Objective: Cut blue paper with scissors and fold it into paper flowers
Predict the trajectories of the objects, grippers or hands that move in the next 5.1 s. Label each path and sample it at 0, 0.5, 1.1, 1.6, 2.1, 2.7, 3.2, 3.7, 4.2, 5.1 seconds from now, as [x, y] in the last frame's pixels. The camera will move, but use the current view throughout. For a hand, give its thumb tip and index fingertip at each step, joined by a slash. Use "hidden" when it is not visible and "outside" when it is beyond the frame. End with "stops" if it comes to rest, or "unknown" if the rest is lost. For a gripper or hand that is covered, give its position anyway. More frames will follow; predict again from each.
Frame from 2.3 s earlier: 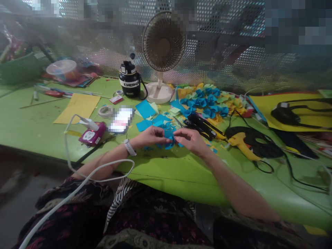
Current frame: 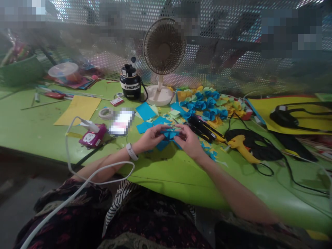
left hand: [172, 136]/[177, 127] [174, 133]/[175, 128] [174, 133]/[176, 133] [175, 130]/[173, 130] [174, 130]/[174, 125] [171, 134]/[176, 131] [169, 123]/[172, 119] [171, 127]/[173, 124] [171, 127]/[171, 123] [170, 134]/[174, 128]
right hand: [179, 135]/[179, 126] [180, 135]/[176, 131] [180, 135]/[173, 133] [170, 143]/[170, 129] [182, 134]/[181, 123] [179, 134]/[177, 135] [181, 131]/[181, 130] [181, 132]/[180, 131] [181, 132]/[180, 131] [180, 133]/[178, 134]

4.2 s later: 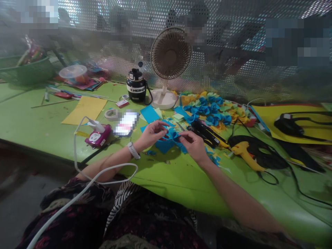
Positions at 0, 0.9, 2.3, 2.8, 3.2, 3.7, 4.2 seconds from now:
left hand: [174, 130]/[174, 126] [173, 137]/[177, 131] [175, 135]/[176, 134] [170, 136]/[179, 135] [171, 137]/[179, 134] [172, 139]/[177, 134] [173, 140]/[172, 141]
right hand: [184, 135]/[183, 135] [183, 137]/[181, 137] [187, 133]/[187, 132] [185, 138]/[178, 134] [185, 139]/[177, 135] [185, 140]/[178, 135] [181, 141]/[178, 140]

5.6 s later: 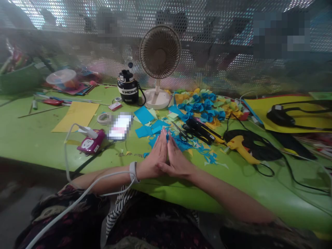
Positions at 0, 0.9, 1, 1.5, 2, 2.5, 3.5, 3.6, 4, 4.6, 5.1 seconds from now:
blue paper flower: [168, 138] [168, 136] [169, 136] [168, 135] [168, 136] [168, 136] [167, 135] [167, 134] [178, 124] [172, 130] [172, 130]
left hand: [178, 159]/[175, 133] [171, 139]/[174, 126] [171, 138]/[174, 128] [170, 136]/[174, 133] [171, 137]/[172, 132] [171, 136]/[171, 132] [170, 135]/[165, 138] [170, 134]/[165, 137] [164, 122]/[160, 126] [162, 130]/[162, 124] [160, 132]/[159, 128]
right hand: [160, 164]/[172, 130] [178, 136]/[174, 136] [179, 135]/[175, 134] [176, 136]/[176, 131] [175, 137]/[178, 133] [176, 137]/[176, 134] [177, 136]/[178, 136] [178, 135]/[179, 136] [189, 126]/[189, 127] [184, 127]/[185, 128] [187, 126]/[186, 125]

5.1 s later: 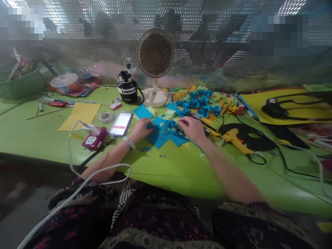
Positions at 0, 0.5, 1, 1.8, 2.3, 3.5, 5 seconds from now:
black-handled scissors: [180, 131] [181, 129] [182, 128] [179, 128] [176, 134] stops
small blue paper strip: [152, 126] [156, 125] [158, 124] [159, 131] stops
left hand: [159, 128]/[159, 125] [163, 125]/[160, 125] [166, 124]/[163, 120] [167, 123]/[163, 126] [166, 120]/[163, 124] stops
right hand: [184, 122]/[183, 121] [185, 132]/[189, 131] [187, 133]/[190, 132] [181, 126]/[184, 124] [174, 137]/[179, 133] [172, 138]/[177, 136] [172, 137]/[178, 137]

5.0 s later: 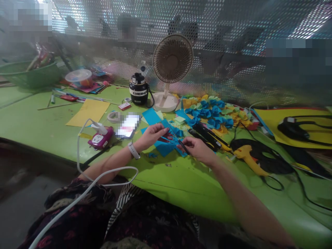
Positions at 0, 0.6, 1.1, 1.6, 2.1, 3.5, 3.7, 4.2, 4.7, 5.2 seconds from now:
black-handled scissors: [184, 146] [184, 147] [184, 146] [179, 146] [181, 146] [191, 138] [189, 136] stops
small blue paper strip: [169, 138] [169, 139] [169, 138] [165, 133] [165, 133] [171, 130] [173, 132] [175, 138] [174, 145] [173, 142]
left hand: [176, 128]/[172, 132] [177, 129]/[172, 133] [176, 129]/[172, 131] [163, 117]/[176, 123] [167, 124]/[175, 124] [174, 129]/[177, 123] [176, 131]/[178, 124] [178, 134]/[181, 128] [180, 143]/[181, 142] [180, 143]/[178, 137]
right hand: [181, 146]/[186, 146] [180, 146]/[186, 147] [180, 145]/[186, 147] [176, 147]/[184, 151] [178, 143]/[183, 150] [194, 138]/[196, 139] [181, 143]/[180, 141] [181, 142]/[180, 144] [184, 153]/[183, 157] [187, 144]/[186, 147]

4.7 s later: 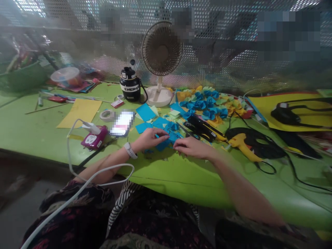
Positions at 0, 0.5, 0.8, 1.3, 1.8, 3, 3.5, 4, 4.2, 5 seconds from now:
small blue paper strip: [170, 140] [168, 137] [168, 137] [168, 137] [172, 132] [170, 130] [170, 131] [171, 133] [170, 132] [170, 136]
left hand: [175, 137]/[176, 136] [176, 137]/[173, 131] [175, 136]/[172, 132] [174, 136]/[171, 133] [173, 132]/[171, 134] [171, 126]/[171, 127] [171, 127]/[171, 128] [173, 130]/[171, 130] stops
right hand: [180, 147]/[179, 151] [183, 137]/[182, 141] [182, 137]/[180, 139] [182, 137]/[180, 139] [186, 131]/[186, 130] [183, 135]/[181, 134] [183, 135]/[181, 135] [183, 136]/[181, 135] [183, 137]/[181, 136] [179, 141]/[177, 138]

